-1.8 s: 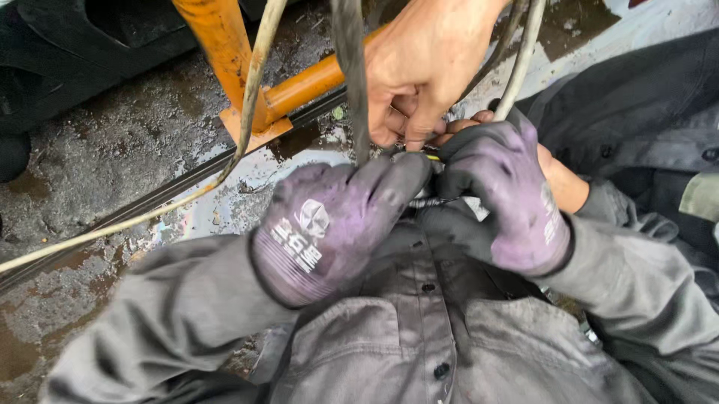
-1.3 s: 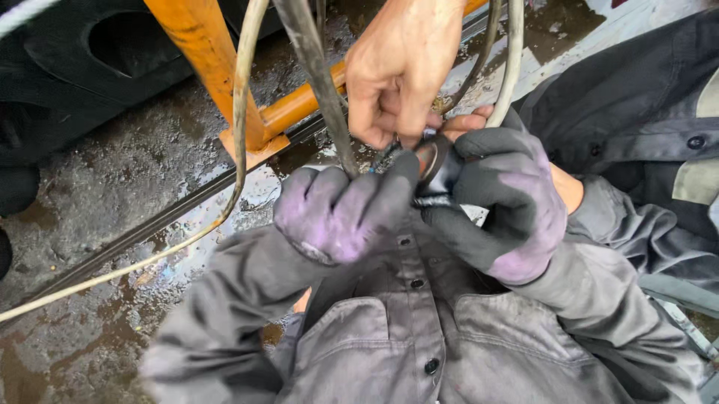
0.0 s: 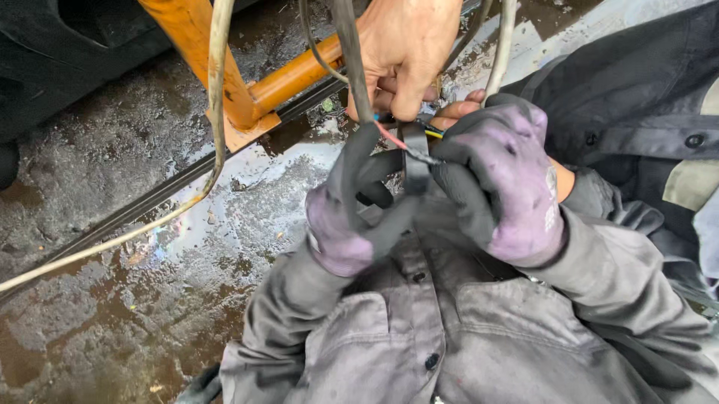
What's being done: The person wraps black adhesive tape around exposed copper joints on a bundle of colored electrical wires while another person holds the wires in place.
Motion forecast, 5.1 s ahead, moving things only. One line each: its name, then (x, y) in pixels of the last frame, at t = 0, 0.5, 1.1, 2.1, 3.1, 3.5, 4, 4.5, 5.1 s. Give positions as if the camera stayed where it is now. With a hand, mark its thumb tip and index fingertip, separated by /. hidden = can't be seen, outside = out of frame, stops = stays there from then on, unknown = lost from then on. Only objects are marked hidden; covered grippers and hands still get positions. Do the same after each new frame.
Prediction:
black tape roll: (415, 159) (422, 152) (432, 140) (474, 164) (461, 144) (478, 133) (498, 120) (455, 196) (511, 143)
grey cable with spliced colored wires: (418, 155) (444, 186) (449, 141) (391, 97) (458, 161) (464, 176) (469, 168) (478, 149) (493, 178)
left hand: (412, 199)/(362, 131) (397, 173)/(429, 150) (448, 150)/(417, 25) (427, 130)/(453, 98) (468, 186)/(438, 136) (444, 142)/(515, 82) (471, 163)/(505, 107) (452, 216)/(448, 145) (455, 165)/(472, 142)
right hand: (442, 181)/(445, 150) (428, 218)/(455, 171) (439, 194)/(453, 182) (451, 216)/(461, 175) (479, 188)/(488, 163) (458, 198)/(473, 173) (464, 203)/(482, 175) (497, 177)/(517, 147) (509, 192)/(535, 159)

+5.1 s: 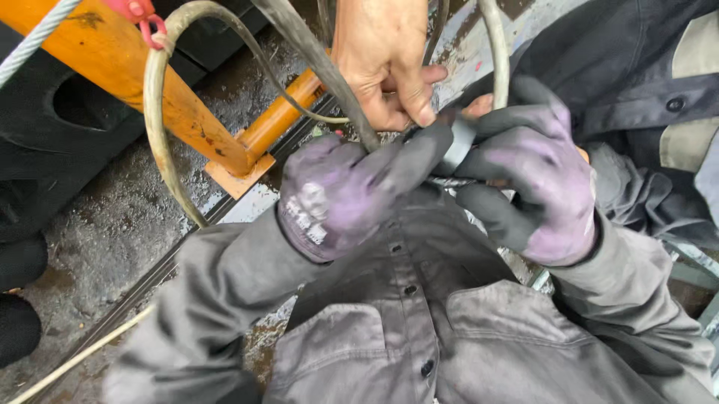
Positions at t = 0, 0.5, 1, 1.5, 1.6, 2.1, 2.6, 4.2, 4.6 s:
black tape roll: (453, 141) (456, 140) (432, 173) (414, 199) (410, 204) (419, 164) (410, 159) (402, 203) (394, 190)
grey cable with spliced colored wires: (443, 181) (404, 171) (420, 181) (414, 189) (412, 186) (392, 155) (386, 162) (349, 169) (343, 186)
left hand: (406, 175)/(413, 150) (404, 172)/(398, 119) (416, 230)/(408, 187) (415, 250)/(406, 200) (418, 242)/(395, 179) (391, 236)/(374, 195) (375, 256)/(370, 205) (337, 205)/(338, 178) (338, 217)/(334, 185)
right hand: (464, 190)/(476, 154) (443, 215)/(453, 157) (426, 187)/(436, 195) (396, 219)/(433, 156) (399, 210)/(435, 157) (435, 186)/(444, 131) (482, 170)/(462, 103) (387, 95)/(380, 94) (391, 71)/(398, 79)

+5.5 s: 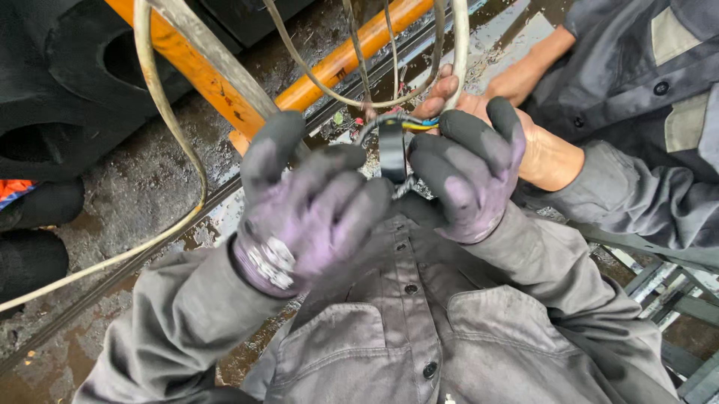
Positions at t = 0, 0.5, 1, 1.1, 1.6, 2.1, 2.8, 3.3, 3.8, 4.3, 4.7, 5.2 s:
black tape roll: (392, 150) (414, 147) (415, 144) (444, 224) (430, 193) (420, 170) (432, 151) (443, 160) (423, 240) (417, 173) (416, 142) (408, 225)
grey cable with spliced colored wires: (402, 185) (400, 201) (376, 179) (401, 172) (434, 202) (448, 216) (463, 154) (399, 129) (418, 187) (440, 197) (292, 147) (404, 194)
left hand: (378, 206)/(371, 180) (364, 197)/(367, 198) (380, 165)/(369, 160) (370, 173)/(383, 127) (425, 260)/(403, 220) (404, 234)/(429, 214) (399, 183)/(400, 160) (391, 165)/(386, 172) (382, 208)/(418, 182) (389, 253)/(423, 212) (379, 228)/(399, 227) (401, 258)/(404, 196)
right hand: (392, 198)/(422, 160) (421, 170)/(431, 143) (422, 208)/(429, 154) (448, 293)/(460, 238) (410, 253)/(430, 199) (431, 202)/(460, 162) (434, 199)/(466, 187) (423, 222)/(468, 151) (428, 176)/(427, 169) (457, 243)/(463, 211) (407, 192)/(449, 177) (401, 254)/(424, 218)

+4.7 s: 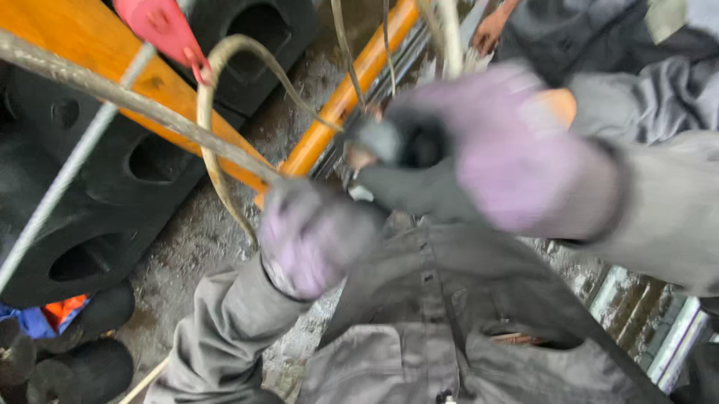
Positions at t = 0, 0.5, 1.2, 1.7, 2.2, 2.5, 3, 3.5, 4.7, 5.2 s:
black tape roll: (376, 140) (409, 221) (398, 206) (388, 192) (379, 168) (369, 141) (430, 199) (403, 187) hidden (380, 179)
grey cable with spliced colored wires: (275, 177) (387, 191) (372, 172) (348, 182) (334, 186) (360, 198) (395, 181) (372, 174) (351, 164) (348, 156)
left hand: (375, 228)/(387, 220) (400, 249)/(387, 193) (372, 264)/(386, 239) (385, 229)/(387, 221) (396, 229)/(362, 210) (377, 221)/(347, 182) (416, 231)/(391, 183) (384, 244)/(371, 242) (372, 227)/(374, 211) (349, 176)/(352, 157)
right hand: (381, 186)/(418, 163) (413, 251)/(420, 210) (399, 179)/(434, 152) (398, 184)/(353, 185) (391, 192)/(382, 172) (451, 199)/(443, 224) (449, 251)/(427, 232) (402, 227)/(413, 169) (414, 197)/(412, 145) (444, 182)/(384, 145)

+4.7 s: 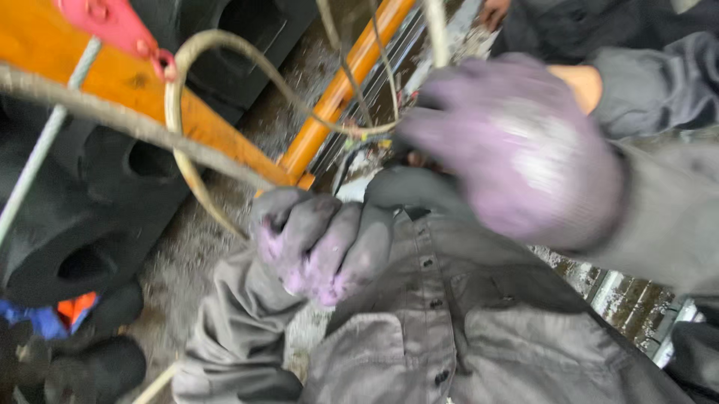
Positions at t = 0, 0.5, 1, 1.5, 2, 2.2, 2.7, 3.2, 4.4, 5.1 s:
black tape roll: hidden (379, 176) (381, 158) (348, 150) (409, 240) (389, 242) (342, 189) (333, 187) hidden (395, 200)
grey cable with spliced colored wires: (348, 163) (345, 155) (323, 166) (340, 194) (379, 203) (377, 194) (369, 205) (313, 186) (281, 220) (315, 186)
left hand: (374, 224)/(374, 208) (348, 174)/(349, 155) (345, 205)/(341, 184) (331, 193)/(324, 186) (372, 233)/(375, 195) (404, 238)/(383, 202) (355, 232)/(370, 221) (366, 255)/(356, 237) (349, 233)/(358, 223) (360, 220)/(358, 214)
right hand: (414, 192)/(409, 139) (443, 174)/(380, 141) (409, 174)/(374, 145) (361, 157)/(378, 148) (399, 268)/(403, 237) (398, 260)/(395, 236) (391, 218)/(380, 170) (356, 187)/(354, 149) (364, 195)/(343, 175) (369, 194)/(314, 167)

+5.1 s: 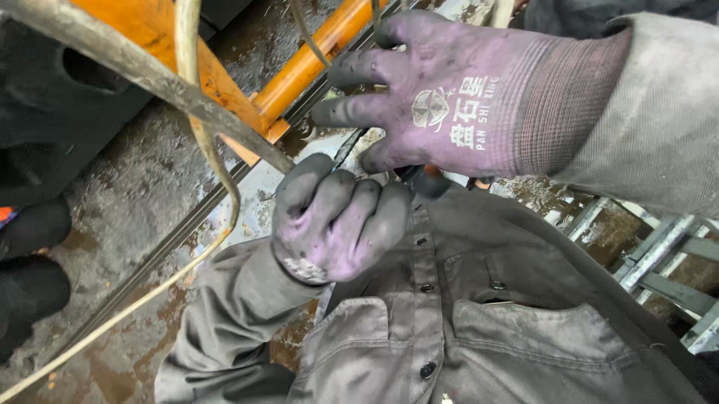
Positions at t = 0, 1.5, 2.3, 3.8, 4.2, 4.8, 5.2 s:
black tape roll: (427, 180) hidden (478, 178) hidden (410, 182) (436, 203) (421, 221)
grey cable with spliced colored wires: (351, 146) (343, 155) (412, 91) (414, 127) (487, 28) (367, 62) (357, 107)
left hand: (392, 195)/(396, 189) (392, 207)/(382, 203) (400, 163)/(410, 113) (413, 155)/(411, 85) (347, 229)/(330, 211) (352, 222)/(340, 206) (336, 142)/(333, 109)
right hand: (399, 167)/(344, 123) (385, 130)/(361, 119) (458, 237)/(457, 225) (431, 65)/(455, 62) (452, 54)/(463, 27) (397, 50)/(405, 26) (418, 49)/(430, 19)

